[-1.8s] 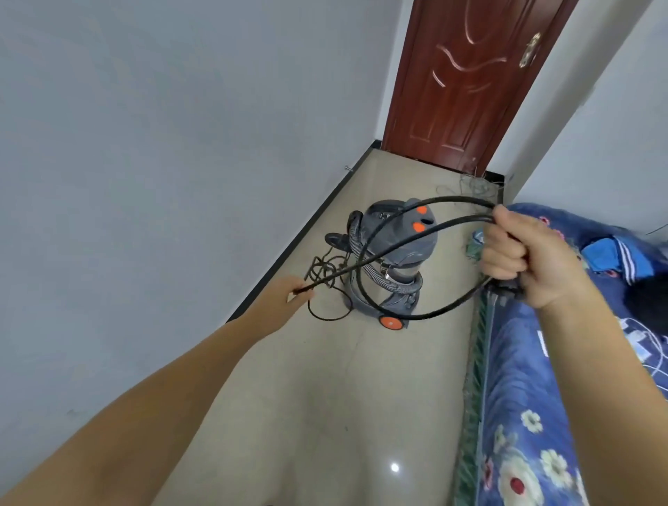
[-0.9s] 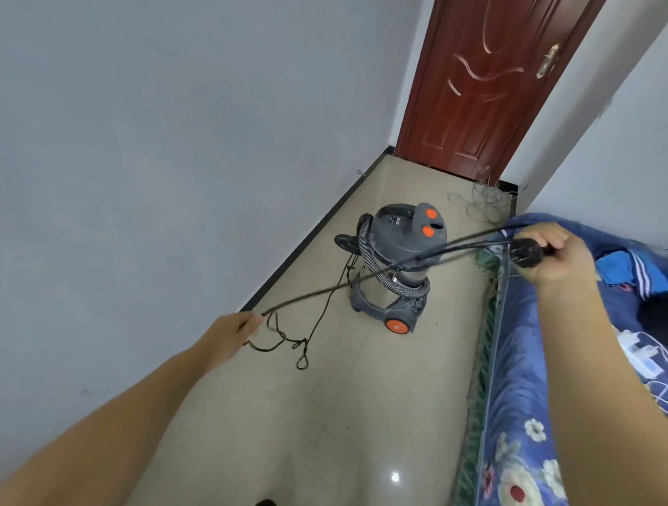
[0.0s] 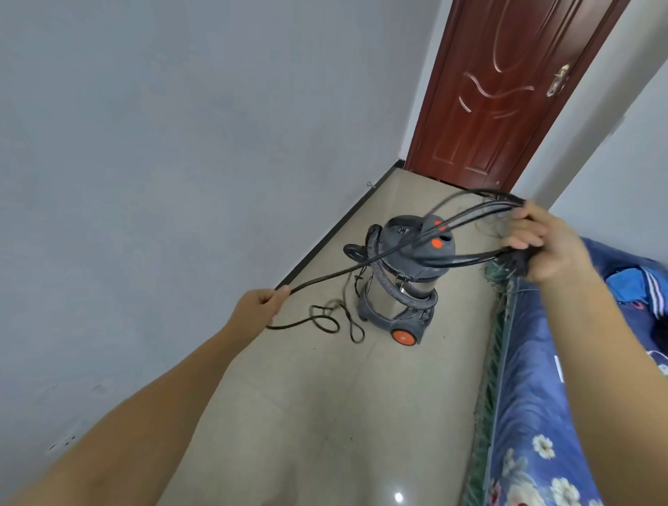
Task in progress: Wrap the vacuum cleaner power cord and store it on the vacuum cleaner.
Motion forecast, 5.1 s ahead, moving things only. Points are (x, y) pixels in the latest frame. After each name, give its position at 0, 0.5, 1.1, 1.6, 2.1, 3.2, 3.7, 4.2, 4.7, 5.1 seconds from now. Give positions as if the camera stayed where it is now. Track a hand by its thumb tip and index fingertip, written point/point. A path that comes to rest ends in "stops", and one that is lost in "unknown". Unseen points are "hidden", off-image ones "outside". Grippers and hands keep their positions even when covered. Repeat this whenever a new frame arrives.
black power cord: (449, 235) (440, 294) (440, 246) (454, 214) (518, 273) (511, 306) (567, 337) (419, 276) (410, 204) (461, 180)
left hand: (289, 287)/(267, 310) (382, 365)/(349, 361) (315, 244)/(303, 281) (425, 297)/(429, 291) (359, 326)/(349, 338) (377, 268)/(376, 274) (388, 300)/(374, 307) (426, 271)/(420, 263) (401, 200)/(396, 189) (411, 175)/(407, 176)
right hand: (518, 203)/(525, 214) (426, 229)/(415, 247) (485, 197)/(479, 222) (519, 171)/(509, 211) (558, 221)/(560, 230) (564, 260)/(567, 290) (580, 281)/(582, 292) (400, 236)/(409, 250) (402, 183)/(413, 191) (477, 141)/(485, 153)

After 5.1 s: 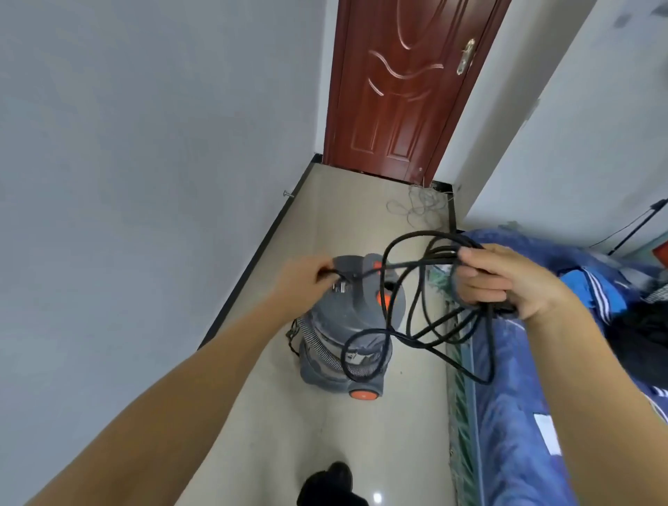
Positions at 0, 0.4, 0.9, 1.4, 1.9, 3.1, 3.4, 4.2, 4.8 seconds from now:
black power cord: (428, 308) (435, 234) (343, 270) (343, 257) (342, 276) (341, 312) (339, 322) (339, 305) (335, 296)
left hand: (335, 274)/(328, 282) (333, 313)/(329, 320) (346, 249)/(338, 244) (344, 254)/(346, 254) (350, 260)/(355, 255) (342, 288)/(352, 281) (333, 290)/(337, 283) (339, 289)/(341, 282) (337, 280)/(347, 289)
right hand: (454, 253)/(471, 274) (438, 206)/(439, 225) (334, 240)/(344, 255) (352, 236)/(360, 240) (336, 253)/(363, 265) (341, 319)/(353, 318) (344, 324)/(355, 324) (343, 312)/(351, 312) (333, 292)/(349, 295)

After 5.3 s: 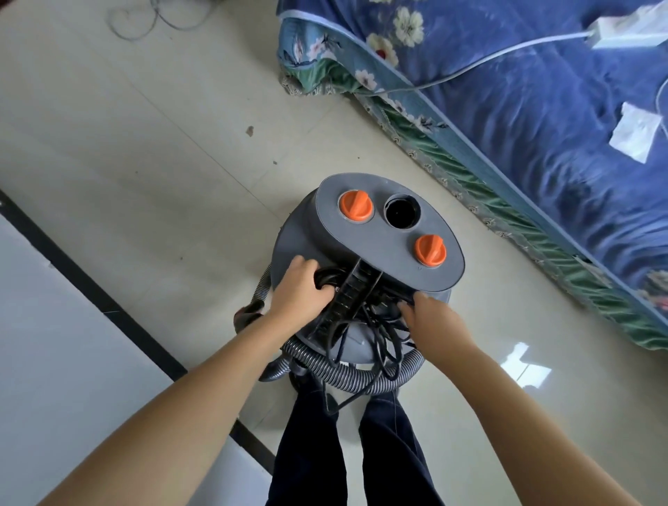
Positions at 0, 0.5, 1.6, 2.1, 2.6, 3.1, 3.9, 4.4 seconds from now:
black power cord: (371, 318) (358, 314) (263, 166) (202, 64) outside outside outside outside
gray canister vacuum cleaner with orange knobs: (362, 276) (360, 279) (248, 149) (190, 54) outside outside outside outside
left hand: (326, 283)/(316, 281) (311, 291)/(293, 267) (241, 149)/(213, 136) (173, 38)/(145, 23) outside outside outside outside
right hand: (399, 300)/(417, 313) (404, 311)/(435, 258) (273, 123)/(294, 78) (206, 15)/outside outside outside outside outside

